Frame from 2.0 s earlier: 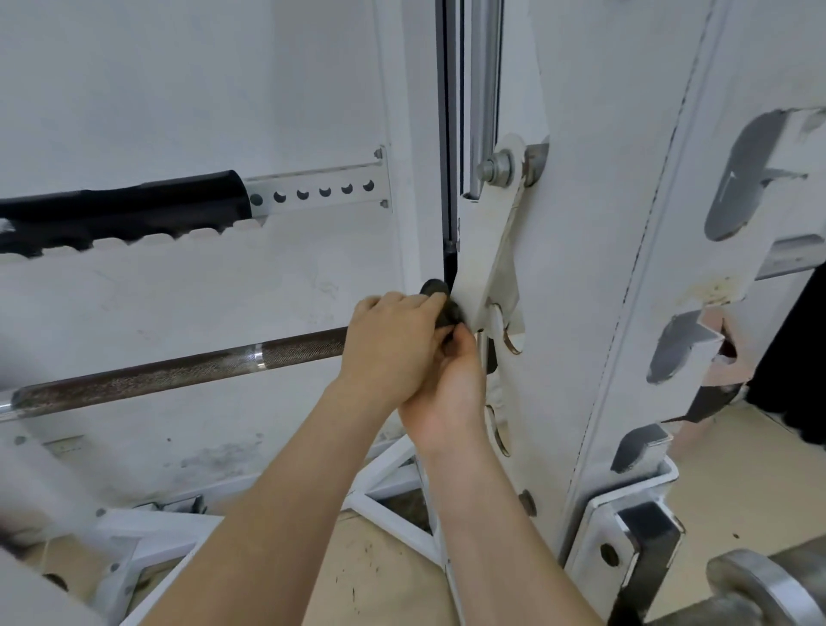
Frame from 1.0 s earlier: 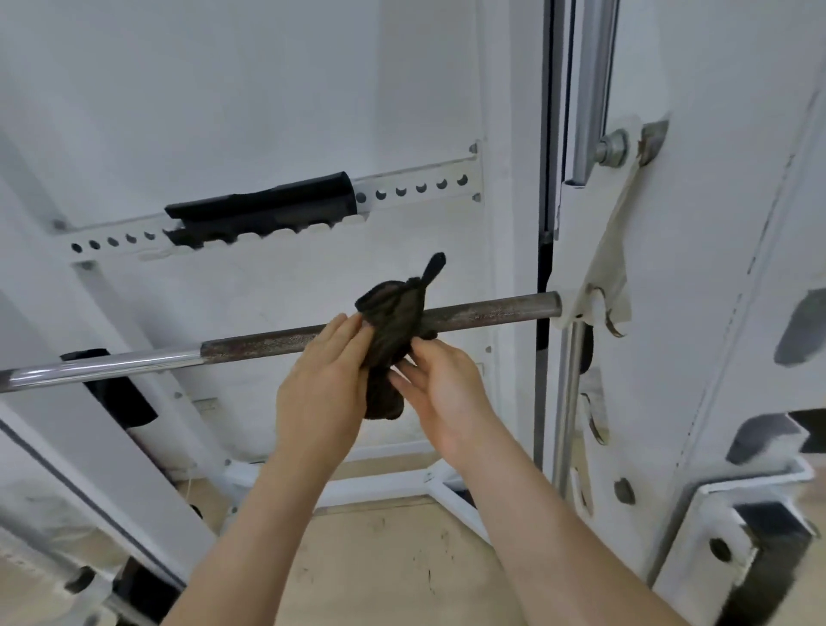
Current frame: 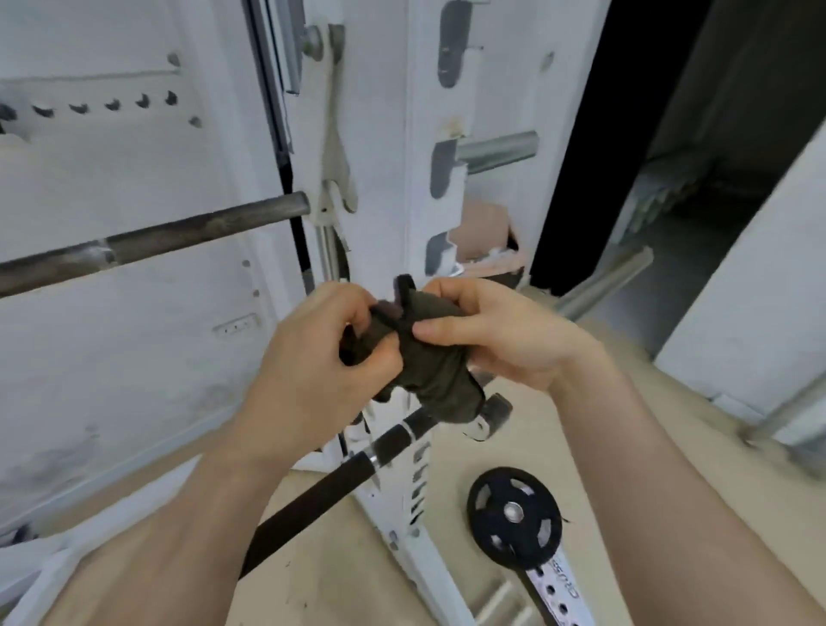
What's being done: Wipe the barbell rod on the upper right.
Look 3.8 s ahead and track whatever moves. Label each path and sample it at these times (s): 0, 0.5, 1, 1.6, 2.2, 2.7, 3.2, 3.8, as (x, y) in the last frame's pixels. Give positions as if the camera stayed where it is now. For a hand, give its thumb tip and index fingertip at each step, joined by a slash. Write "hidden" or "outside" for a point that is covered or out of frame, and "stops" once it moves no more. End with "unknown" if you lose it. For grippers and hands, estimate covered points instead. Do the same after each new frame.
dark olive cleaning cloth: (426, 355) (569, 288) (511, 201) (444, 165) (440, 179) (442, 172) (450, 170) (500, 175)
left hand: (393, 339)/(361, 348) (539, 305)/(583, 278) (524, 215)/(521, 183) (429, 202)/(414, 178) (407, 189)/(387, 156) (411, 182)/(394, 141) (407, 180)/(392, 146) (415, 198)/(406, 166)
right hand: (412, 334)/(412, 320) (554, 263)/(544, 252) (503, 171)/(494, 183) (405, 145)/(385, 150) (394, 174)/(383, 159) (391, 186)/(386, 174) (406, 189)/(402, 173) (464, 179)/(463, 155)

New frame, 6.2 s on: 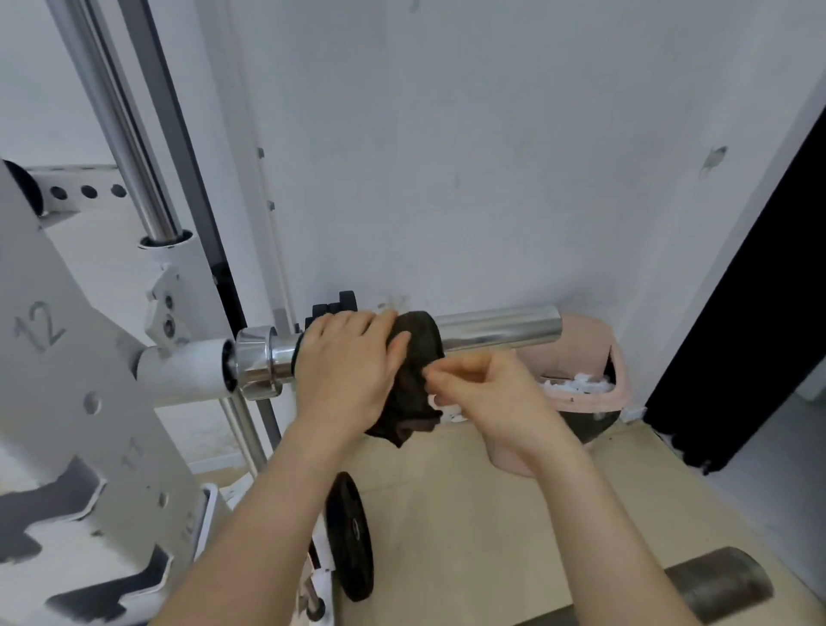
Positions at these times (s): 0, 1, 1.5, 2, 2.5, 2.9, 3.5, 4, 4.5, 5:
dark olive cleaning cloth: (407, 374) (451, 361) (262, 273) (260, 344) (322, 337) (397, 342) (420, 324) (479, 320) (505, 325) (542, 331)
left hand: (401, 332)/(390, 330) (458, 345)/(447, 322) (234, 301)/(258, 245) (306, 293)/(295, 345) (372, 309)/(356, 345) (435, 379)/(428, 333) (443, 342)/(441, 299) (318, 333)/(324, 354) (324, 303)/(314, 354) (321, 305)/(310, 354)
right hand: (432, 367)/(420, 365) (486, 339)/(476, 326) (478, 347)/(472, 331) (477, 344)/(472, 330) (477, 344)/(471, 330) (475, 344)/(475, 333) (489, 357)/(475, 305) (444, 290)/(460, 320) (492, 300)/(495, 330) (533, 311)/(537, 318)

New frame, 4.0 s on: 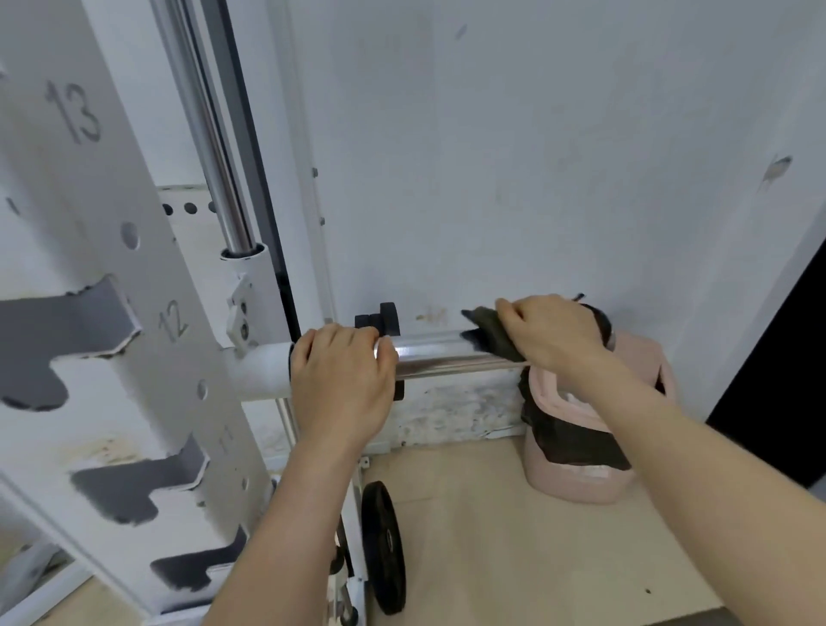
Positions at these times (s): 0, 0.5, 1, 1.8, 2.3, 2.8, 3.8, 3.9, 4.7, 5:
dark olive cleaning cloth: (529, 330) (556, 337) (594, 344) (559, 332) (494, 357) (427, 382) (565, 325) (481, 335) (497, 334) (439, 341)
left hand: (376, 338)/(379, 359) (380, 310)/(368, 359) (377, 312)/(365, 359) (372, 306)/(368, 351) (369, 379)/(377, 331) (346, 361)/(330, 317) (369, 383)/(360, 337) (378, 372)/(365, 345) (360, 387)/(363, 325) (352, 387)/(347, 331)
right hand: (495, 301)/(510, 330) (543, 312)/(545, 341) (584, 323)/(590, 331) (562, 309)/(554, 330) unknown

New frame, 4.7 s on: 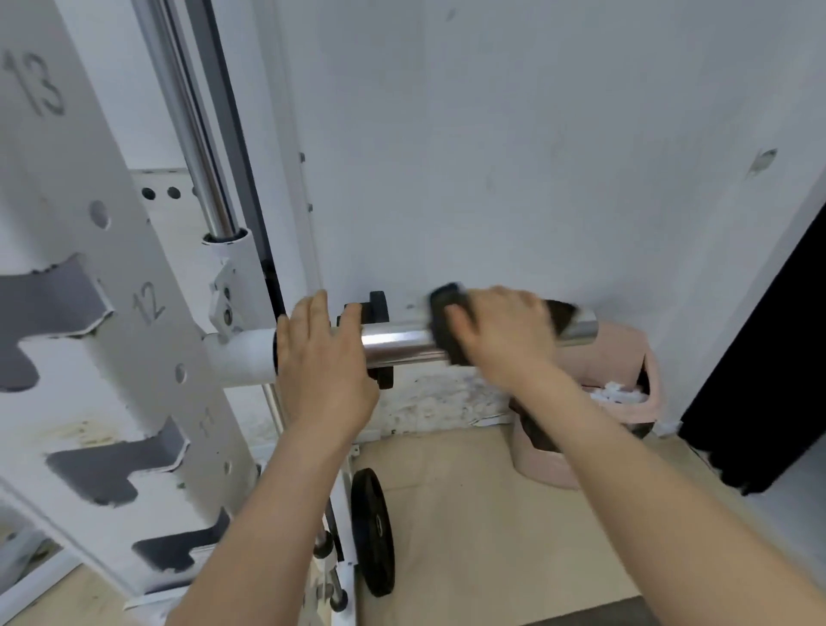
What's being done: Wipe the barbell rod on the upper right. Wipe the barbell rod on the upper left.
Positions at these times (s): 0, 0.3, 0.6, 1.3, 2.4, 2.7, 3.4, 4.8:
dark olive cleaning cloth: (484, 323) (426, 329) (440, 320) (411, 318) (499, 343) (460, 467) hidden hidden
left hand: (347, 374)/(350, 313) (339, 375)/(334, 319) (326, 394)/(318, 310) (320, 385)/(301, 294) (343, 406)/(335, 311) (423, 577)/(437, 469) unknown
right hand: (454, 306)/(470, 314) (377, 326)/(389, 310) (389, 300)/(407, 327) (338, 332)/(340, 331) (504, 361)/(480, 313) (478, 382)/(463, 387) unknown

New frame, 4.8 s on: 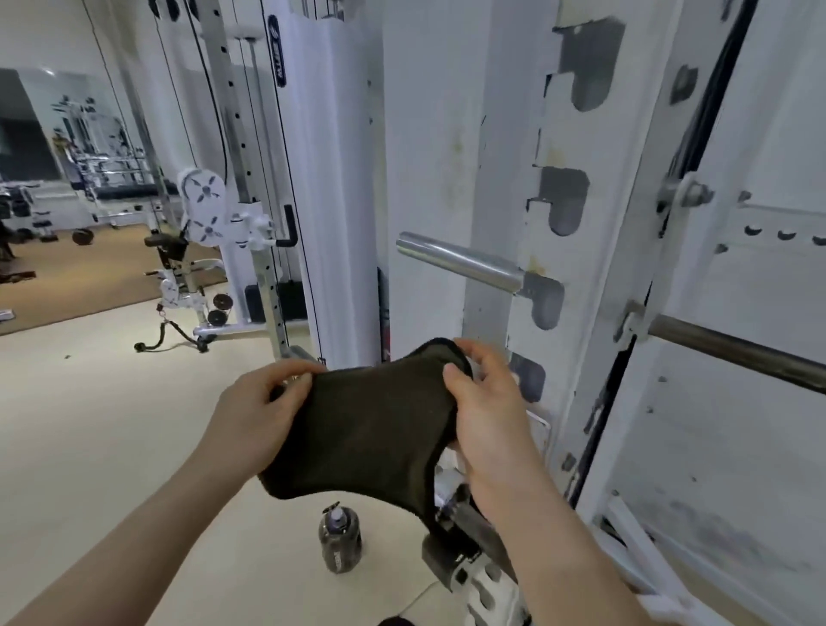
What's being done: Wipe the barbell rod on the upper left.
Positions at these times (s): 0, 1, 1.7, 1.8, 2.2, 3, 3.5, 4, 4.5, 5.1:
dark olive cleaning cloth: (368, 430) (479, 279) (509, 307) (510, 293) (507, 313) (513, 295) (411, 270) (469, 298) (467, 282) (542, 301)
left hand: (309, 371)/(335, 369) (484, 270)/(527, 237) (527, 295)/(527, 286) (521, 296)/(524, 285) (522, 305)/(522, 291) (530, 289)/(536, 280) (426, 265)/(433, 252) (483, 287)/(512, 253) (491, 265)/(511, 253) (488, 251)/(466, 260)
right hand: (445, 360)/(449, 331) (436, 302)/(469, 277) (533, 293)/(553, 271) (538, 294)/(551, 273) (544, 304)/(545, 272) (544, 305)/(551, 274) (540, 302)/(554, 273) (518, 285)/(535, 244) (495, 262)/(487, 247) (541, 259)/(548, 278)

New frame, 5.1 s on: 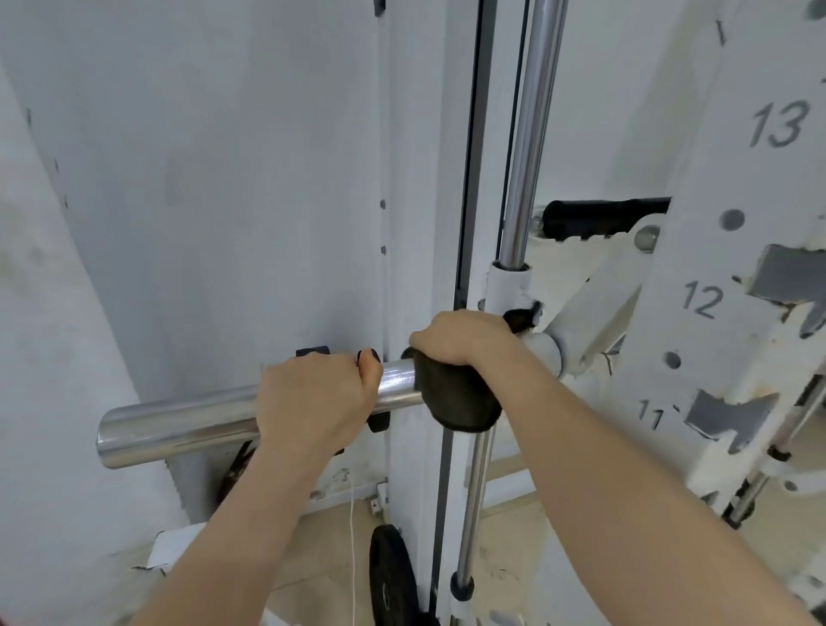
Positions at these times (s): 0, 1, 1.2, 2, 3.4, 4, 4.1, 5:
dark olive cleaning cloth: (458, 381) (395, 404) (237, 431) (205, 440) (184, 464) (241, 393) (242, 394) (241, 442)
left hand: (359, 355)/(340, 390) (210, 350)/(202, 393) (166, 361)/(167, 416) (141, 387)/(163, 394) (116, 395)/(168, 392) (297, 388)/(292, 404) (299, 392)/(293, 384) (122, 400)/(169, 382)
right hand: (419, 329)/(435, 348) (371, 337)/(388, 362) (196, 373)/(224, 403) (152, 412)/(179, 397) (307, 428)/(308, 388) (304, 418)/(326, 402) (301, 418)/(321, 400) (187, 461)/(227, 389)

